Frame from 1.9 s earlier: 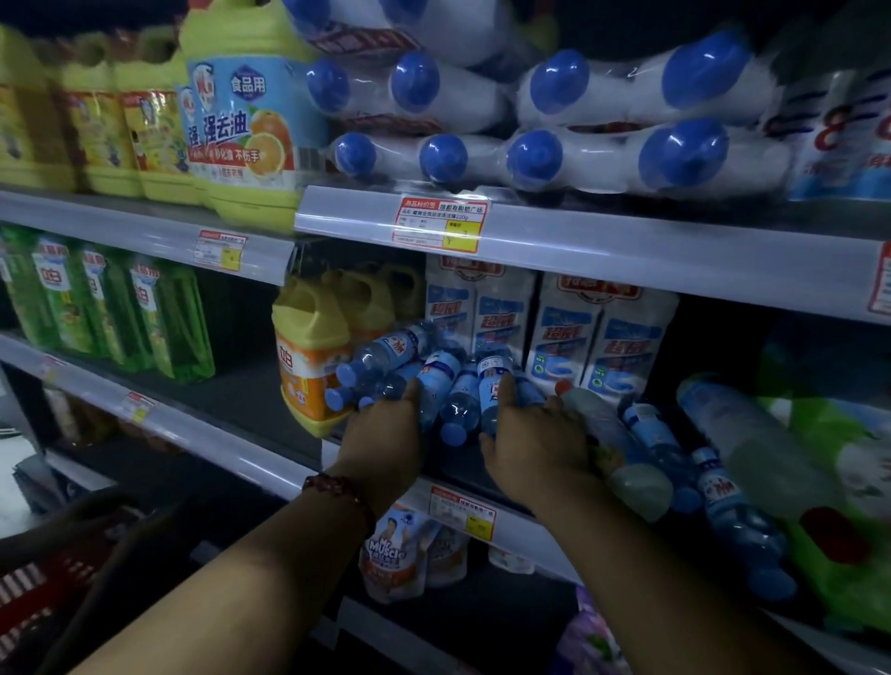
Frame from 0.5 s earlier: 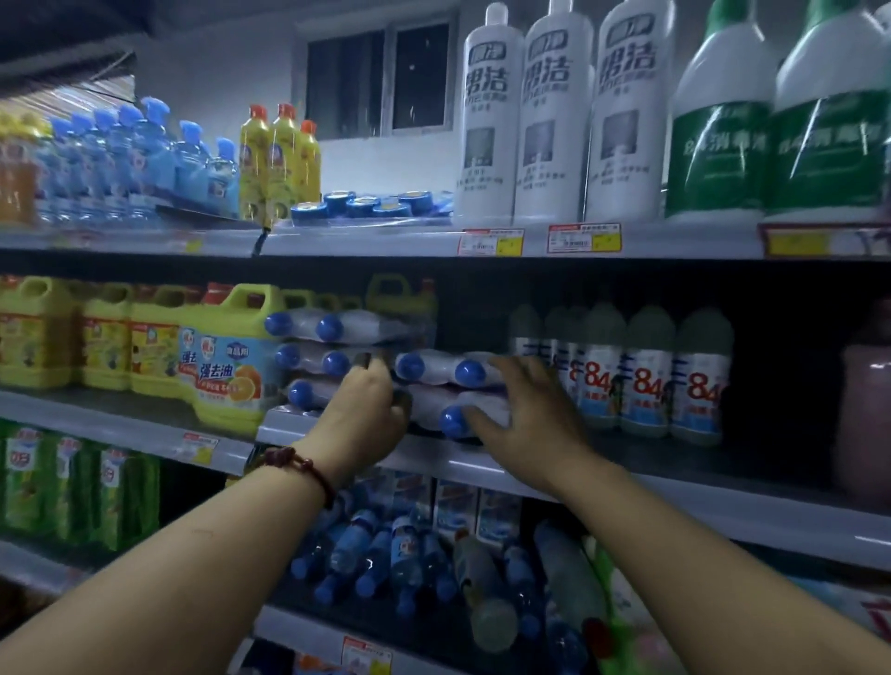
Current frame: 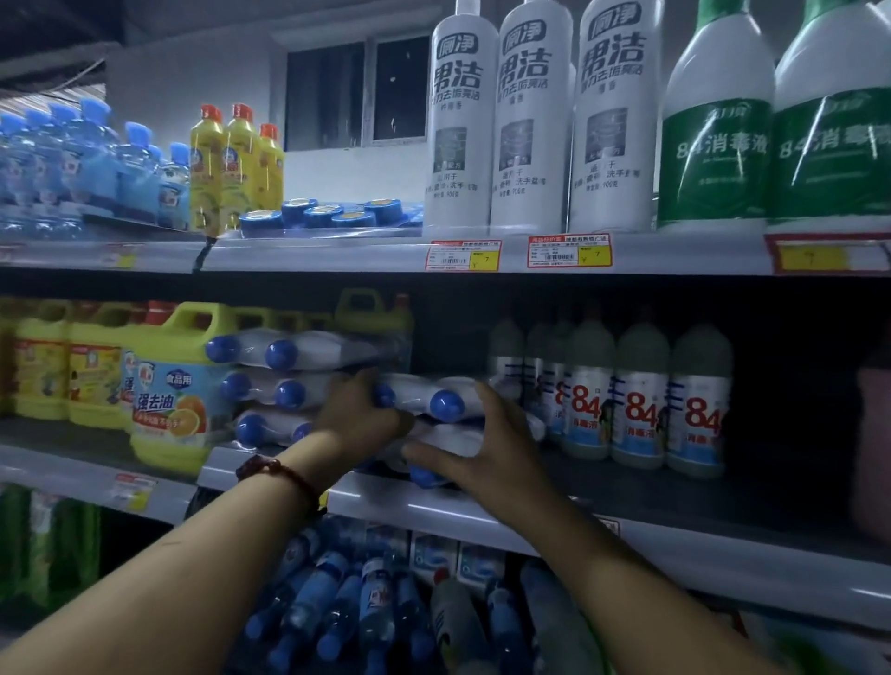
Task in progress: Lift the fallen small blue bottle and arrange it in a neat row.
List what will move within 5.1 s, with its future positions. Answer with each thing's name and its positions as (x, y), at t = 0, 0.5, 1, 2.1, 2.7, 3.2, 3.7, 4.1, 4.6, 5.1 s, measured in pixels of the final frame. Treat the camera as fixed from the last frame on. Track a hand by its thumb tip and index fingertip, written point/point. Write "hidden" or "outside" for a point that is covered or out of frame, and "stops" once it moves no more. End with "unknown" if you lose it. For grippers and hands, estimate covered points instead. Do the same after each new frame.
small blue bottle: hidden hidden hidden hidden hidden (242, 621) (236, 609) (246, 591) (241, 571) (422, 524)
small blue bottle: (273, 567) (273, 567) (273, 567) (273, 567) (273, 567) (270, 567) (278, 562) (279, 564) (303, 600) (528, 550)
left hand: (411, 420)/(391, 402) (417, 419)/(395, 392) (403, 417)/(392, 383) (350, 521)/(344, 480) (220, 626)/(204, 588) (242, 614)/(233, 595) (235, 617)/(234, 594) (233, 570)/(213, 567) (240, 504)/(241, 501) (439, 432)/(431, 420)
right hand: (409, 451)/(466, 379) (415, 459)/(476, 392) (410, 483)/(471, 396) (432, 551)/(452, 484) (265, 654)/(298, 592) (247, 623)/(260, 564) (255, 595)/(243, 570) (255, 562)/(259, 542) (290, 525)/(306, 536) (489, 425)/(548, 443)

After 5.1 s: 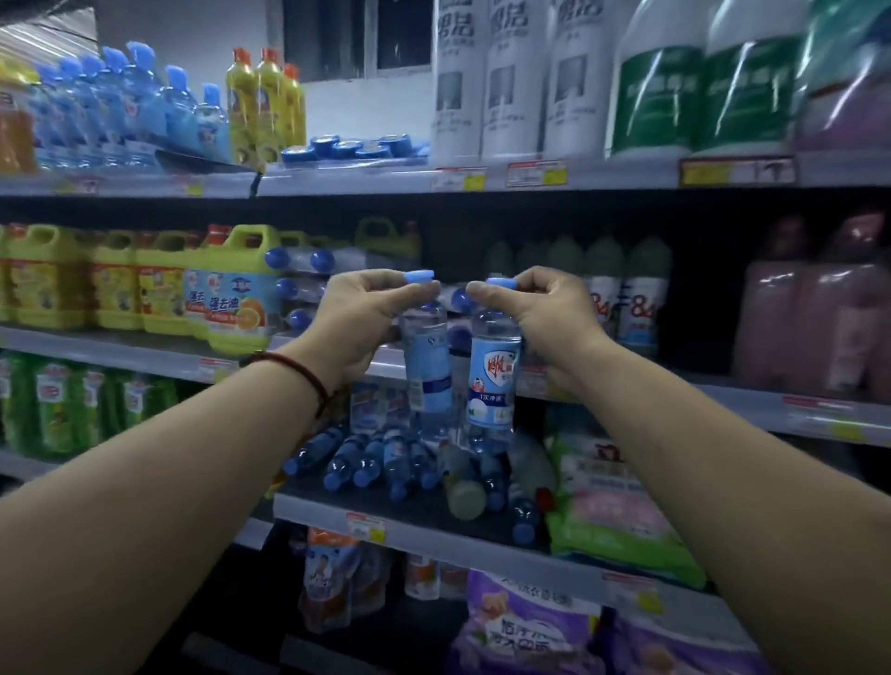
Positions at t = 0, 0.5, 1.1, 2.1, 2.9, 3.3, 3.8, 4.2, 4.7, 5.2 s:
small blue bottle: (427, 359) (563, 291) (641, 315) (646, 301) stops
small blue bottle: (493, 367) (662, 289) (688, 312) stops
red-capped 84 disinfectant bottle: (461, 480) (461, 480) (461, 480) (461, 480) (461, 480) (450, 464) (455, 460) (468, 493) (496, 443) (560, 314)
left hand: (437, 291)/(432, 289) (571, 220)/(571, 218) (649, 256)/(645, 256) (563, 397)/(546, 346) (441, 490)/(436, 494) (434, 486)/(443, 485) (447, 469)/(455, 471) (464, 519)/(463, 498) (486, 476)/(483, 451) (555, 338)/(551, 327)
right hand: (467, 283)/(505, 297) (647, 204)/(691, 227) (680, 246)/(693, 264) (599, 375)/(603, 314) (468, 501)/(479, 486) (441, 485)/(463, 474) (461, 476)/(466, 478) (469, 524)/(478, 519) (495, 485)/(511, 453) (560, 344)/(567, 339)

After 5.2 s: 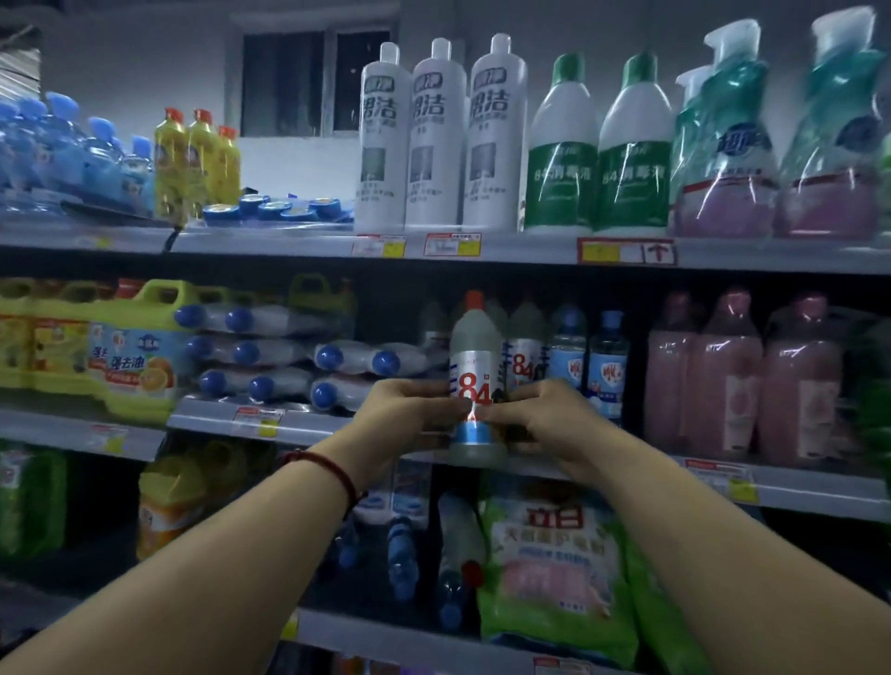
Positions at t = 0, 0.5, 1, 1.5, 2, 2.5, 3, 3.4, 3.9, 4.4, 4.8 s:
red-capped 84 disinfectant bottle: (476, 381) (495, 350) stops
red-capped 84 disinfectant bottle: (461, 536) (461, 536) (461, 536) (461, 536) (461, 536) (461, 536) (461, 536) (454, 540) (426, 520) (408, 490) (427, 434)
left hand: (469, 406)/(468, 394) (483, 380)/(485, 366) (489, 386)/(488, 387) (488, 395)/(482, 382) (483, 407)/(477, 391) (427, 520)/(423, 465) (425, 565)/(427, 523) (427, 550)/(443, 513) (430, 538)/(428, 509) (415, 525)/(406, 481) (424, 448)/(427, 425)
right hand: (475, 413)/(484, 406) (488, 379)/(494, 371) (495, 382)/(505, 386) (496, 385)/(509, 386) (500, 402)/(502, 393) (466, 518)/(462, 465) (489, 559)/(470, 517) (475, 557)/(436, 515) (424, 542)/(421, 495) (436, 525)/(424, 492) (424, 492)/(432, 447)

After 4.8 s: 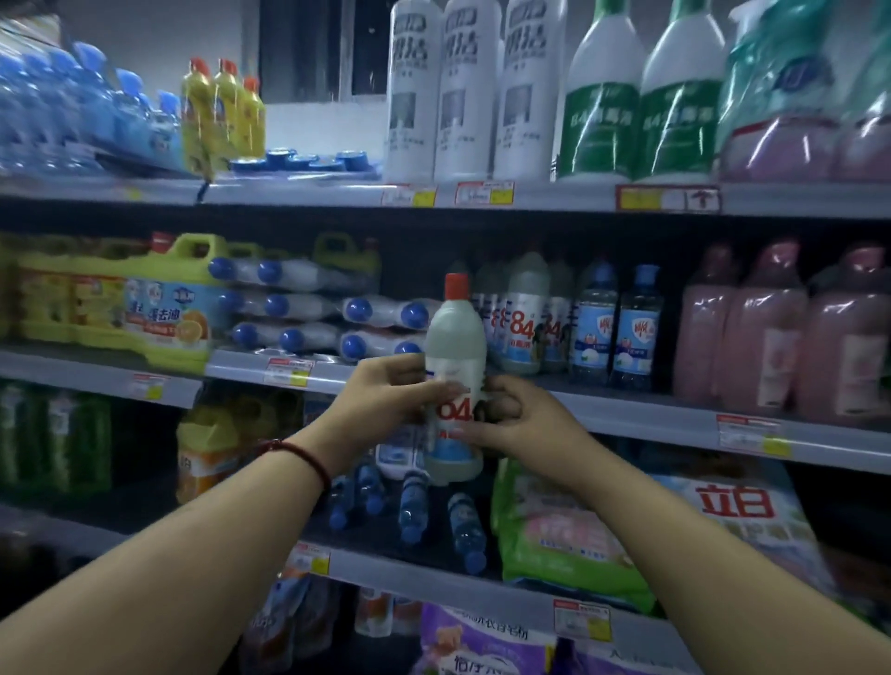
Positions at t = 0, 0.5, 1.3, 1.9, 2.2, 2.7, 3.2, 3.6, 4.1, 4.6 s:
red-capped 84 disinfectant bottle: (455, 383) (534, 321) (543, 324) (547, 315) (555, 309) stops
small blue bottle: (414, 507) (414, 507) (414, 507) (414, 507) (414, 507) (414, 507) (414, 507) (426, 498) (432, 479) (443, 481)
small blue bottle: (466, 530) (466, 530) (466, 530) (466, 530) (466, 530) (466, 530) (457, 521) (469, 504) (471, 483) (474, 485)
left hand: (456, 391)/(457, 371) (538, 337)/(536, 332) (536, 333)/(537, 338) (489, 367)/(484, 348) (432, 389)/(420, 344) (370, 500)/(359, 449) (425, 537)/(426, 514) (430, 529)/(434, 507) (441, 443)/(432, 428) (458, 442)/(437, 434)
right hand: (456, 433)/(462, 392) (539, 349)/(545, 322) (541, 337)/(547, 333) (525, 361)/(531, 327) (471, 377)/(480, 323) (412, 508)/(415, 452) (443, 561)/(455, 507) (472, 526)/(476, 497) (466, 447)/(475, 453) (468, 455)/(483, 451)

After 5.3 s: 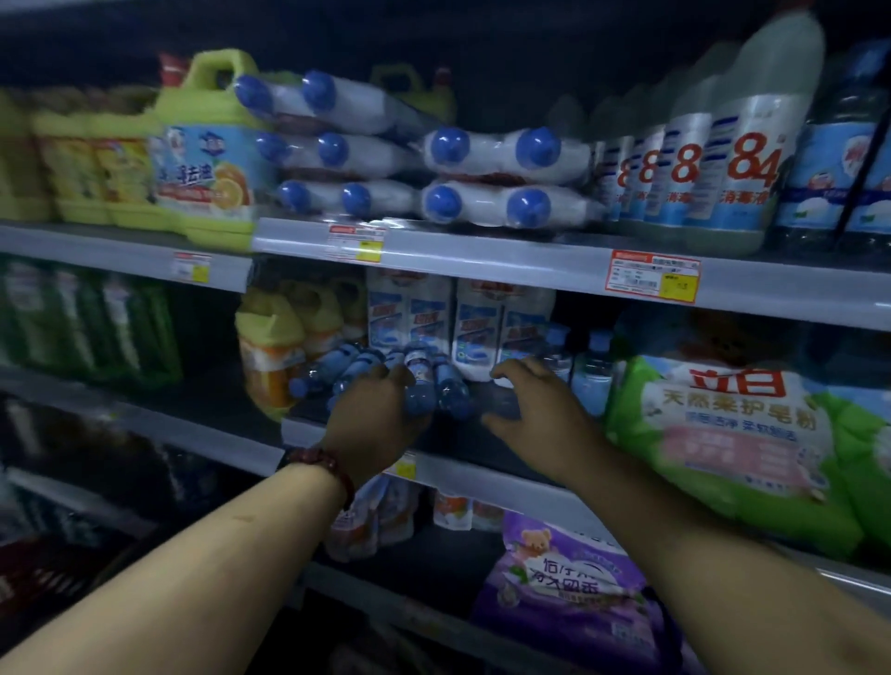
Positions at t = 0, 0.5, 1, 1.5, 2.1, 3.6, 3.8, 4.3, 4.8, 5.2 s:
small blue bottle: (419, 380) (419, 380) (421, 377) (543, 413) (555, 411) stops
small blue bottle: (450, 385) (448, 386) (492, 380) (611, 414) (607, 410) (587, 405) stops
small blue bottle: (356, 373) (356, 373) (356, 373) (356, 373) (356, 373) (355, 371) (372, 367) (456, 372) (478, 389) (469, 379)
small blue bottle: (389, 381) (389, 381) (389, 381) (389, 381) (389, 381) (390, 371) (411, 369) (492, 383) (516, 395) (516, 388)
left hand: (432, 416)/(410, 389) (436, 423)/(414, 382) (423, 378)/(417, 377) (549, 354)/(544, 343) (572, 359)/(570, 330) (358, 405)/(357, 371) (368, 387)/(358, 370) (457, 331)/(451, 321) (490, 339)/(489, 313) (413, 364)/(407, 342)
right hand: (482, 414)/(491, 377) (446, 418)/(450, 389) (504, 371)/(511, 366) (625, 356)/(632, 349) (630, 376)/(624, 343) (376, 404)/(373, 386) (406, 390)/(403, 372) (497, 341)/(496, 330) (526, 349)/(535, 347) (456, 372)/(446, 342)

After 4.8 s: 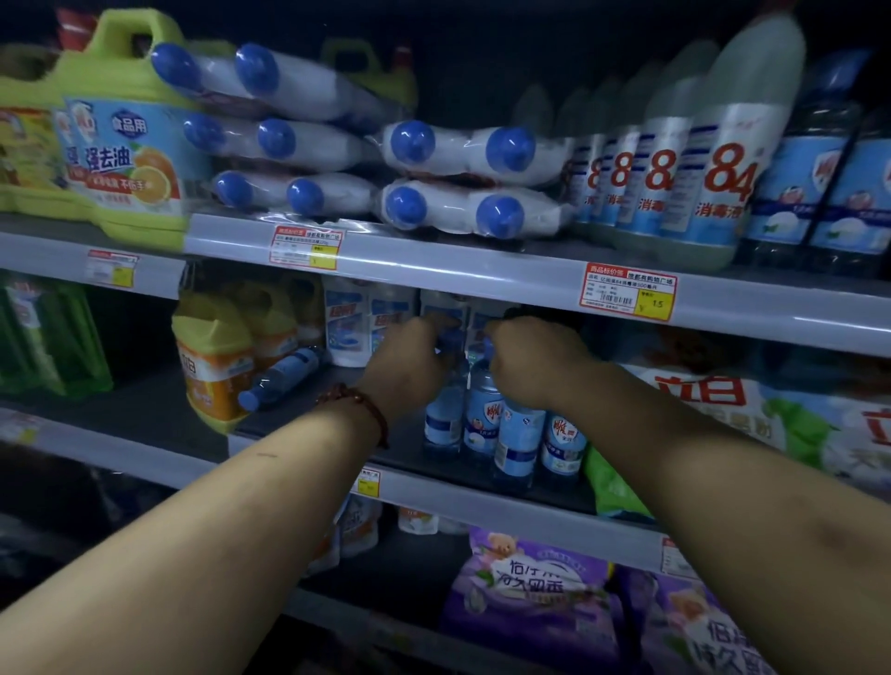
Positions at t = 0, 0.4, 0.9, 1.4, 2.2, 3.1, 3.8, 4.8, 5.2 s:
small blue bottle: (281, 377) (281, 377) (278, 375) (286, 377) (402, 389) (450, 414) (463, 423) (463, 423) hidden
left hand: (456, 349)/(454, 320) (374, 377)/(367, 352) (253, 401)/(229, 386) (268, 398)/(253, 388) (399, 339)/(397, 316) (444, 356)/(443, 331) (475, 378)/(457, 325) (796, 174)/(734, 132) (869, 160)/(828, 144)
right hand: (494, 361)/(503, 359) (421, 389)/(410, 355) (314, 412)/(315, 371) (312, 417)/(313, 374) (409, 376)/(406, 332) (475, 367)/(470, 367) (500, 371)/(494, 349) (834, 178)/(855, 91) outside

